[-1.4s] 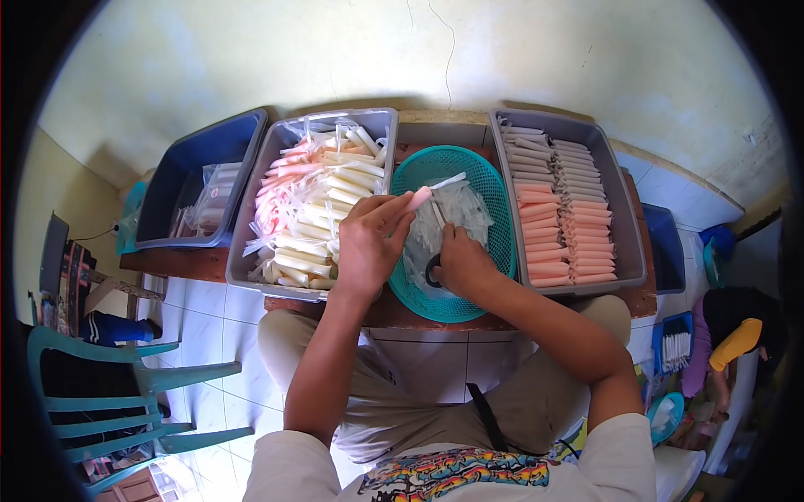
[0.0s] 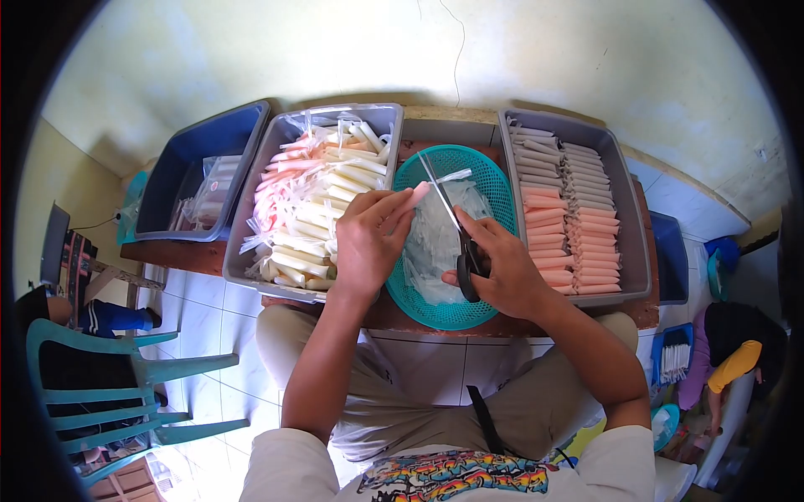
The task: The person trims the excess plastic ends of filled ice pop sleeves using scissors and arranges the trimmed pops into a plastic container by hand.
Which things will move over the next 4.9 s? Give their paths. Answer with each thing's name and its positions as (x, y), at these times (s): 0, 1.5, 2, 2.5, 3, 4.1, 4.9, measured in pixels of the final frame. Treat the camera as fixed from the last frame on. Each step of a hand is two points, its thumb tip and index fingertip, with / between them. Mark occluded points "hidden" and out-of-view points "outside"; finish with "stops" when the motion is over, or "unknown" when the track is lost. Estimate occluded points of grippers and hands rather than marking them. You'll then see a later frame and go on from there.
black-handled scissors: (460, 235) (458, 237) (450, 235) (445, 238) stops
pink ice pop: (412, 200) (412, 202) (411, 206) (421, 209) (433, 215) (595, 231) (598, 227)
left hand: (408, 213)/(410, 187) (407, 213)/(408, 193) (411, 213)/(411, 188) (422, 223)/(422, 186) (435, 230)/(428, 186) (584, 228)/(576, 214) (575, 237)/(581, 223)
right hand: (444, 281)/(456, 206) (440, 266)/(461, 213) (444, 266)/(457, 221) (447, 269)/(454, 226) (445, 255)/(448, 220) (608, 241)/(611, 232) (620, 233)/(612, 232)

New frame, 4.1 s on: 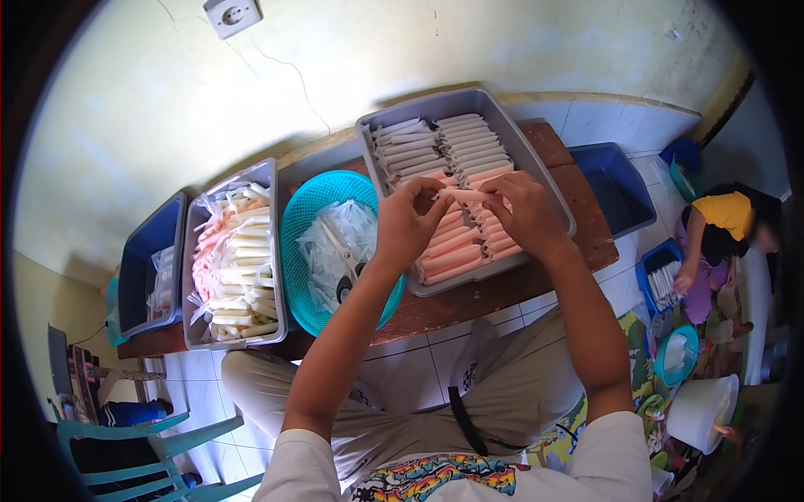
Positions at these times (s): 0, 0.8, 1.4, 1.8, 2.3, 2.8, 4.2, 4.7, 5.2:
pink ice pop: (466, 196) (490, 187) (491, 196) (492, 196) (490, 196) (485, 195) hidden hidden hidden
pink ice pop: hidden hidden hidden hidden hidden hidden (463, 238) (444, 198) (396, 199)
left hand: (451, 199)/(441, 188) (470, 208)/(472, 192) (479, 226)/(474, 200) (482, 233)/(476, 207) (483, 231)/(477, 198) (466, 206)/(465, 190) (453, 245)/(446, 234) (444, 196)/(437, 188) (399, 205)/(389, 185)
right hand: (487, 199)/(487, 189) (516, 184)/(509, 186) (515, 183)/(512, 187) (515, 186)/(513, 188) (510, 195)/(508, 190) (493, 197)/(496, 184) (471, 241)/(469, 231) (450, 223)/(447, 206) (406, 221)/(402, 204)

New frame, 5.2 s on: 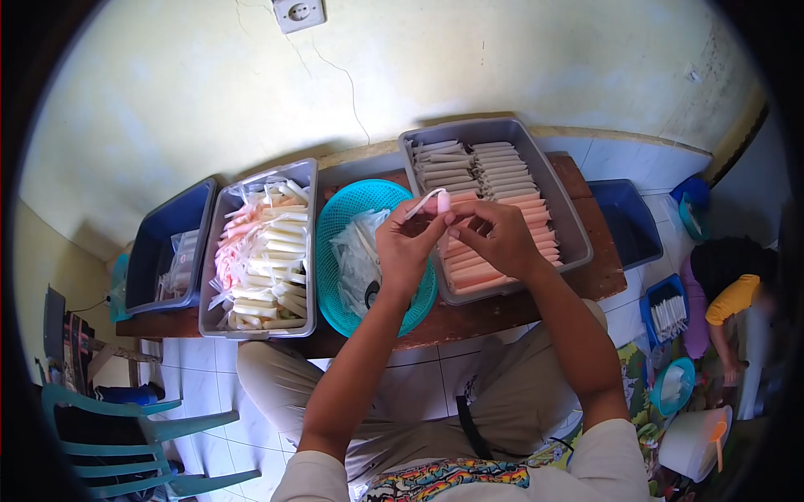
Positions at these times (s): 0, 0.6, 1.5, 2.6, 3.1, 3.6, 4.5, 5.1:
pink ice pop: (443, 211) (366, 235) (336, 240) (325, 243) (315, 238) (308, 233) (322, 238) (323, 238)
left hand: (448, 217)/(439, 198) (371, 240)/(366, 224) (339, 252)/(332, 233) (325, 254)/(318, 234) (313, 249)/(306, 229) (304, 246)/(298, 226) (316, 247)/(316, 228) (317, 247)/(316, 230)
right hand: (450, 232)/(447, 216) (370, 221)/(367, 214) (356, 205)/(358, 209) (381, 290)/(384, 244) (399, 282)/(391, 237) (384, 302)/(380, 245) (375, 303)/(369, 244) (380, 301)/(371, 246)

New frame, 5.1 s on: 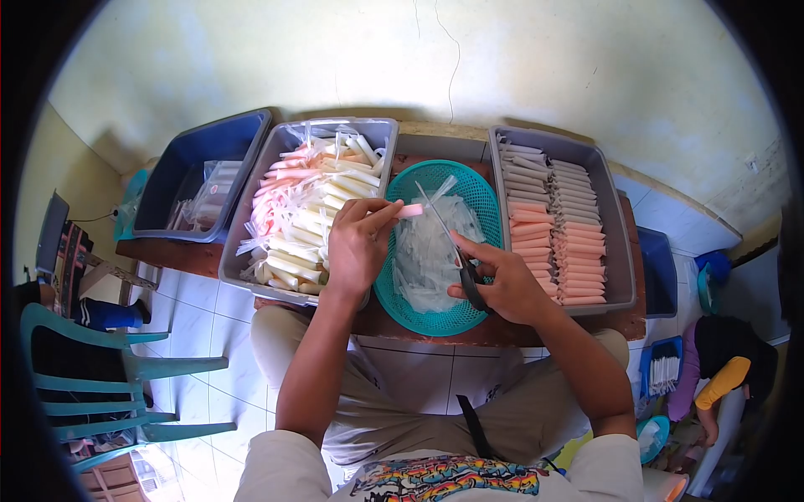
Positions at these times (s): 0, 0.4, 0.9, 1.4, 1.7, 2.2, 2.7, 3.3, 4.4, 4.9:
black-handled scissors: (457, 252) (457, 252) (448, 245) (438, 243) (434, 247) (448, 257) stops
pink ice pop: (403, 212) (401, 210) (401, 207) (403, 211) (404, 212) (414, 217) (464, 232) (566, 230) (581, 256) (581, 257)
left hand: (392, 219)/(399, 201) (389, 219)/(398, 202) (392, 216)/(394, 198) (392, 222)/(395, 202) (395, 222)/(397, 202) (410, 229)/(409, 206) (467, 246)/(463, 229) (553, 229)/(548, 215) (565, 270)/(567, 256) (566, 276)/(568, 259)
right hand: (451, 296)/(452, 235) (443, 291)/(451, 233) (433, 278)/(447, 229) (438, 273)/(443, 236) (438, 275)/(441, 237) (435, 274)/(445, 232) (468, 258)/(476, 239) (580, 242)/(583, 233) (602, 251)/(601, 250) (602, 252)/(600, 252)

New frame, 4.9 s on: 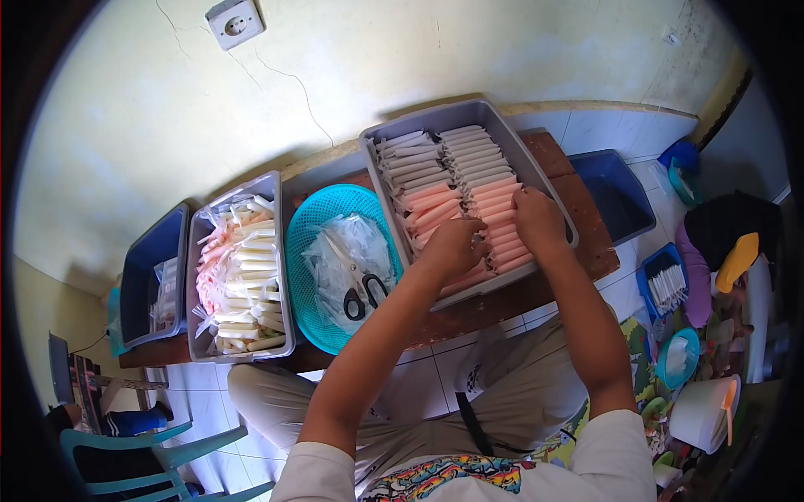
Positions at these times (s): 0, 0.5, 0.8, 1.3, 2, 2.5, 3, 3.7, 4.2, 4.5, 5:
pink ice pop: hidden hidden hidden hidden (459, 268) (443, 232) (386, 233) (314, 257) (310, 257) (309, 252) (285, 248)
left hand: (486, 246)/(484, 226) (485, 249)/(487, 229) (465, 223)/(468, 205) (444, 257)/(446, 248) (433, 272)/(433, 267) (447, 232)/(443, 217) (382, 227)/(380, 210) (317, 271)/(317, 242) (309, 273)/(307, 244) (307, 269)/(304, 243) (288, 262)/(277, 239)
right hand: (521, 203)/(520, 203) (518, 207)/(518, 205) (496, 203)/(500, 192) (472, 254)/(469, 244) (476, 270)/(470, 259) (450, 247)/(452, 237) (398, 237)/(394, 215) (328, 225)/(326, 224) (330, 223)/(331, 223) (325, 219)/(326, 216) (337, 282)/(336, 252)

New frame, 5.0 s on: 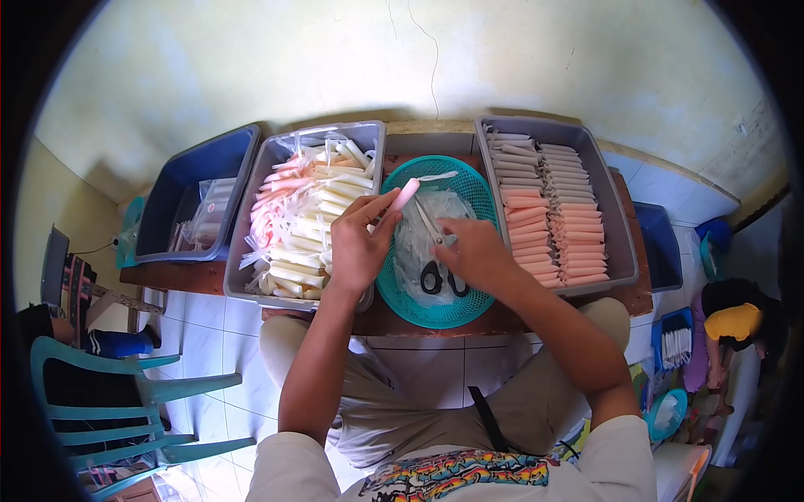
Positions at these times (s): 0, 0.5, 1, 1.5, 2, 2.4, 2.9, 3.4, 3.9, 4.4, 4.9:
left hand: (398, 214)/(395, 187) (402, 221)/(403, 198) (378, 211)/(379, 188) (382, 211)/(385, 189) (390, 217)/(398, 197) (395, 219)/(405, 199) (394, 219)/(406, 200) (390, 219)/(399, 203) (393, 212)/(393, 191) (391, 212)/(386, 190) (399, 220)/(382, 174)
right hand: (436, 250)/(439, 221) (433, 276)/(445, 234) (447, 282)/(445, 222) (442, 286)/(438, 219) (439, 273)/(443, 211) (438, 275)/(445, 212) (434, 278)/(443, 214) (431, 280)/(444, 226) (424, 272)/(444, 221) (438, 272)/(441, 228) (434, 274)/(441, 231)

